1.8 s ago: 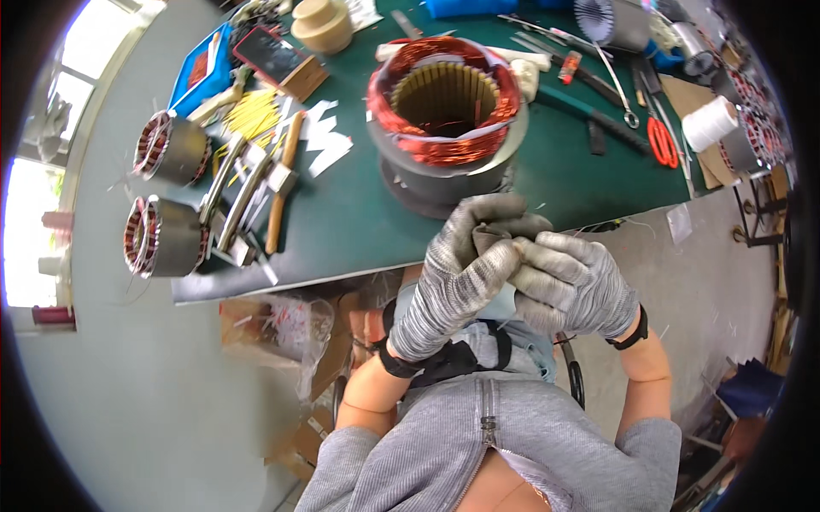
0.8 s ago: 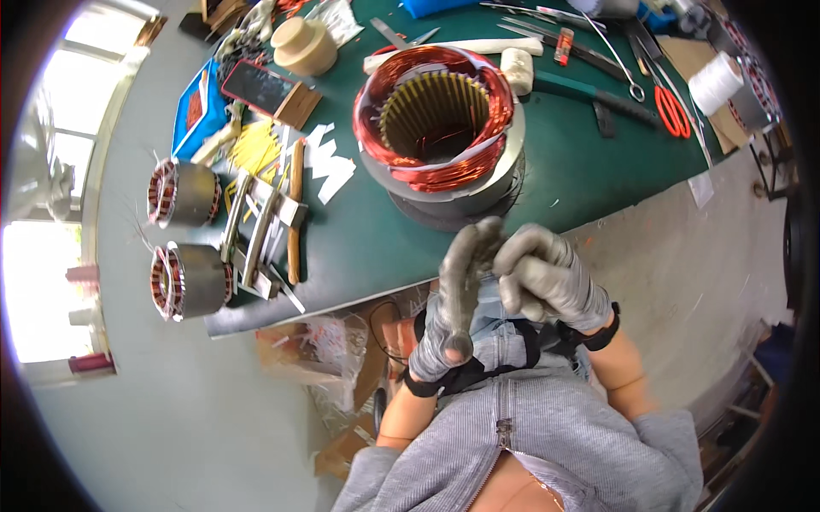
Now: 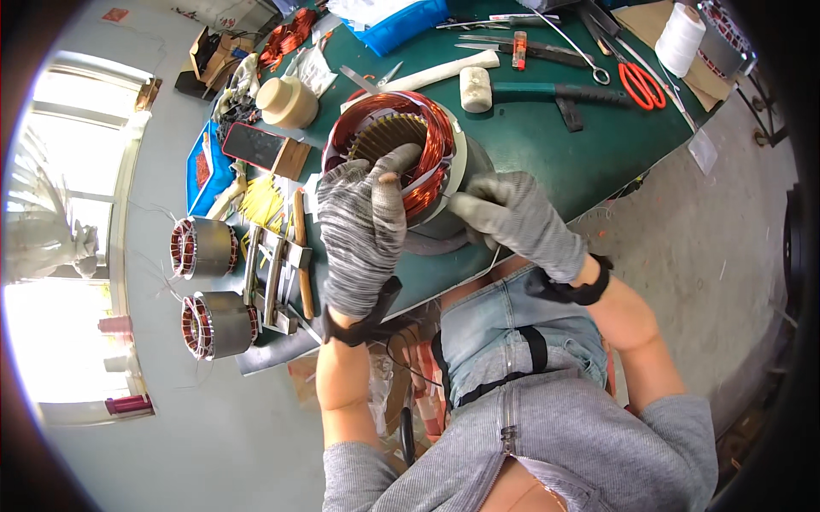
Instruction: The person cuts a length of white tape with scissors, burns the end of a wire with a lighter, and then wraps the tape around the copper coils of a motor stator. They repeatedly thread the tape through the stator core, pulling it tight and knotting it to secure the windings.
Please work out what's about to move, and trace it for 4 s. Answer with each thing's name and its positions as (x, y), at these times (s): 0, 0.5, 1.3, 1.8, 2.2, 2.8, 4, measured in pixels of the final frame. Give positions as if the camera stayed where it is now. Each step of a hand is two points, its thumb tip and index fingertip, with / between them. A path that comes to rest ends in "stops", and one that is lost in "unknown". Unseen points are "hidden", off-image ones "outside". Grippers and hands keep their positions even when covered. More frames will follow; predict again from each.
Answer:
white binding tape: (495, 259) (452, 233) (516, 220) (577, 201) (556, 216) (496, 241) (479, 222)
left hand: (391, 170)/(408, 159) (476, 229)/(383, 136) (550, 326)/(562, 307) (430, 233)/(444, 200) (447, 222)/(453, 199) (461, 210)/(455, 205) (477, 232)/(421, 186)
right hand: (453, 214)/(469, 228) (449, 172)/(434, 109) (613, 201)/(598, 204) (665, 240)/(668, 254) (653, 222)/(655, 213) (552, 319)/(528, 321) (493, 229)/(485, 190)

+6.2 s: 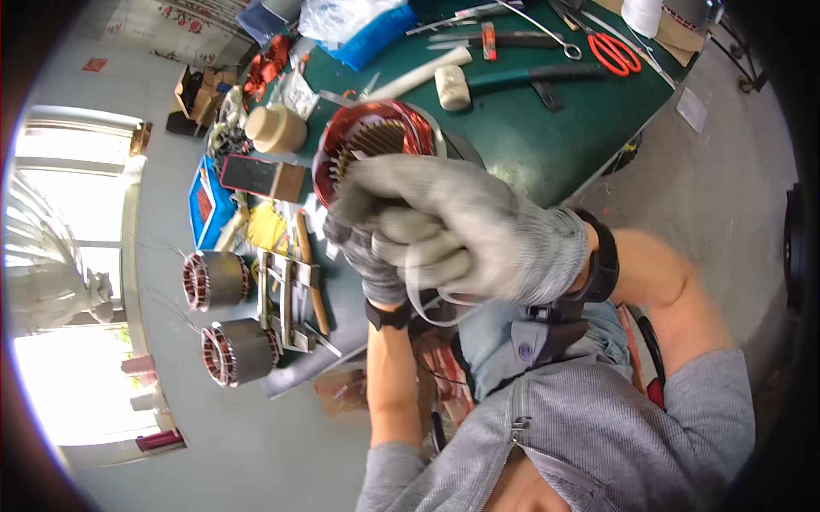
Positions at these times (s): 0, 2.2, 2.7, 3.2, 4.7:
white binding tape: (423, 297) (544, 195) (475, 196) (488, 211) (430, 152)
left hand: (409, 213)/(402, 197) (434, 190)/(415, 170) (432, 187)/(417, 171) (418, 195)/(400, 172) (415, 202)/(402, 176)
right hand: (408, 207)/(402, 224) (646, 261)/(640, 250) (523, 227)/(506, 204) (611, 232)/(607, 215) (490, 183)/(463, 149)

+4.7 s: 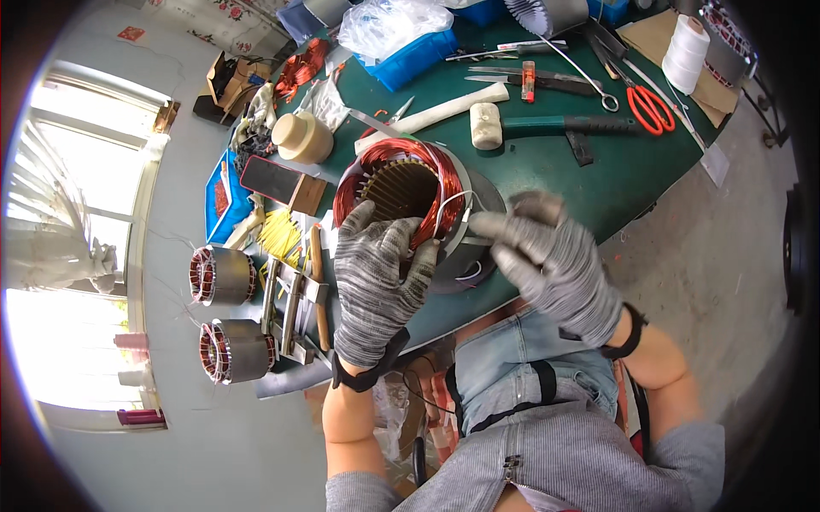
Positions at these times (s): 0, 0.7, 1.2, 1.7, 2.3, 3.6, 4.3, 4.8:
large stator with copper coils: (404, 201) (412, 185) (416, 196) (407, 196) (405, 200) (419, 191) (408, 197) (417, 201)
white binding tape: (451, 201) (413, 231) (518, 233) (539, 259) (476, 247) (507, 164) (467, 239) (487, 301)
thin metal lacing needle: hidden hidden hidden hidden hidden hidden (470, 242) (393, 186)
left hand: (429, 245)/(420, 218) (438, 230)/(338, 205) (449, 238)/(445, 208) (432, 251)/(426, 202) (442, 250)/(427, 215) (444, 240)/(429, 216) (435, 238)/(430, 198) (451, 233)/(355, 162)
right hand: (507, 239)/(485, 203) (426, 245)/(398, 185) (681, 329)/(681, 318) (647, 337)/(648, 345) (505, 267)/(509, 244) (524, 137)/(507, 119) (484, 233)/(462, 182) (508, 340)/(486, 322)

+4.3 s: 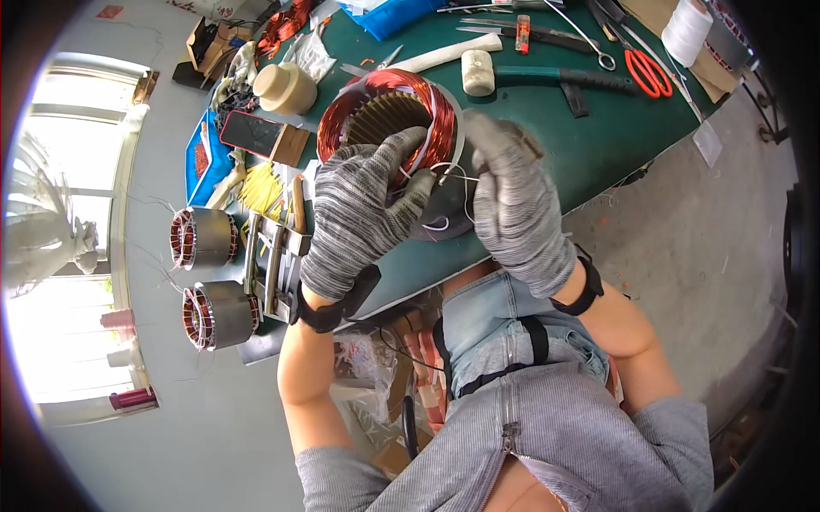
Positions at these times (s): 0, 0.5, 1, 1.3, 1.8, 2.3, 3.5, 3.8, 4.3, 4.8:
large stator with copper coils: (391, 136) (401, 136) (401, 130) (396, 133) (381, 140) (378, 118) (390, 125) (401, 130) (392, 134) (400, 134)
white binding tape: (455, 175) (476, 245) (529, 196) (499, 189) (477, 214) (405, 161) (536, 195) (461, 193) (468, 187) (478, 194)
thin metal lacing needle: (459, 178) (376, 122) hidden hidden hidden hidden hidden (396, 137) hidden hidden
left hand: (420, 178)/(414, 137) (437, 172)/(335, 95) (441, 165)/(421, 132) (428, 169)/(412, 146) (411, 176)/(407, 120) (430, 182)/(399, 125) (421, 183)/(411, 149) (419, 185)/(380, 115) (415, 186)/(404, 146) (423, 179)/(413, 151)
right hand: (473, 172)/(450, 113) (499, 287)/(476, 268) (655, 305)/(656, 297) (640, 245)/(637, 227) (573, 242)/(576, 219) (477, 204)/(448, 222) (446, 179)/(423, 128) (503, 203)/(485, 175) (531, 253)/(520, 239) (608, 218)/(601, 194)

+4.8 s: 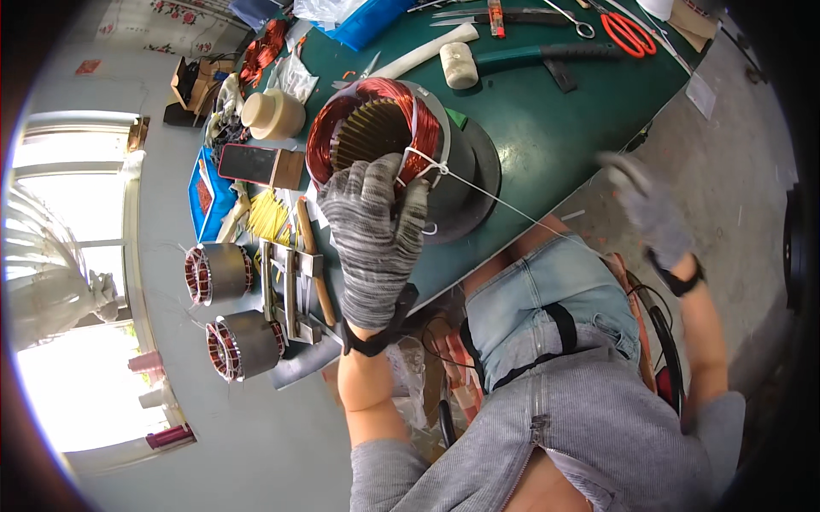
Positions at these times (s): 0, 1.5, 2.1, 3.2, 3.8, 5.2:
white binding tape: (480, 189) (436, 163) (456, 208) (465, 195) (485, 197) (409, 118)
thin metal lacing needle: hidden (455, 172) (345, 144) hidden hidden hidden
left hand: (417, 187)/(400, 161) (406, 181)/(395, 157) (422, 176)/(298, 129) (387, 202)/(381, 155) (391, 203)/(376, 158) (394, 191)/(378, 172)
right hand: (617, 191)/(605, 167) (474, 180)/(442, 131) (466, 220)/(434, 206) (620, 170)/(612, 145) (556, 227)/(559, 213) (421, 70)/(399, 39)

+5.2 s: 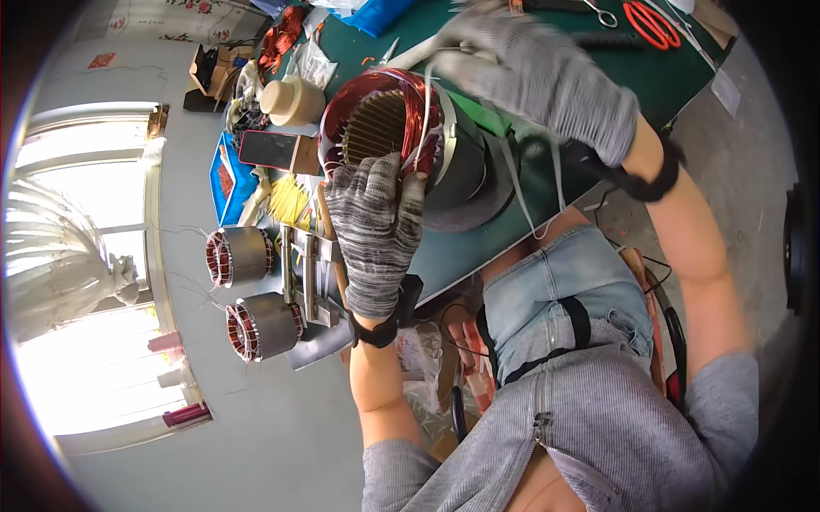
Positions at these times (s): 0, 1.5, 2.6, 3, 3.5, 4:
large stator with copper coils: (395, 138) (390, 136) (387, 140) (377, 129) (393, 133) (393, 130)
white binding tape: (428, 109) (522, 190) (445, 192) (463, 288) (426, 133) (416, 163)
left hand: (413, 181)/(397, 162) (418, 187)/(377, 151) (428, 184)/(415, 163) (406, 195)/(394, 180) (411, 180)/(396, 149) (408, 176)/(397, 133)
right hand: (440, 60)/(416, 28) (666, 236)/(654, 225) (458, 225)/(446, 202) (413, 134)/(437, 178) (466, 112)/(415, 86) (463, 178)/(430, 136)

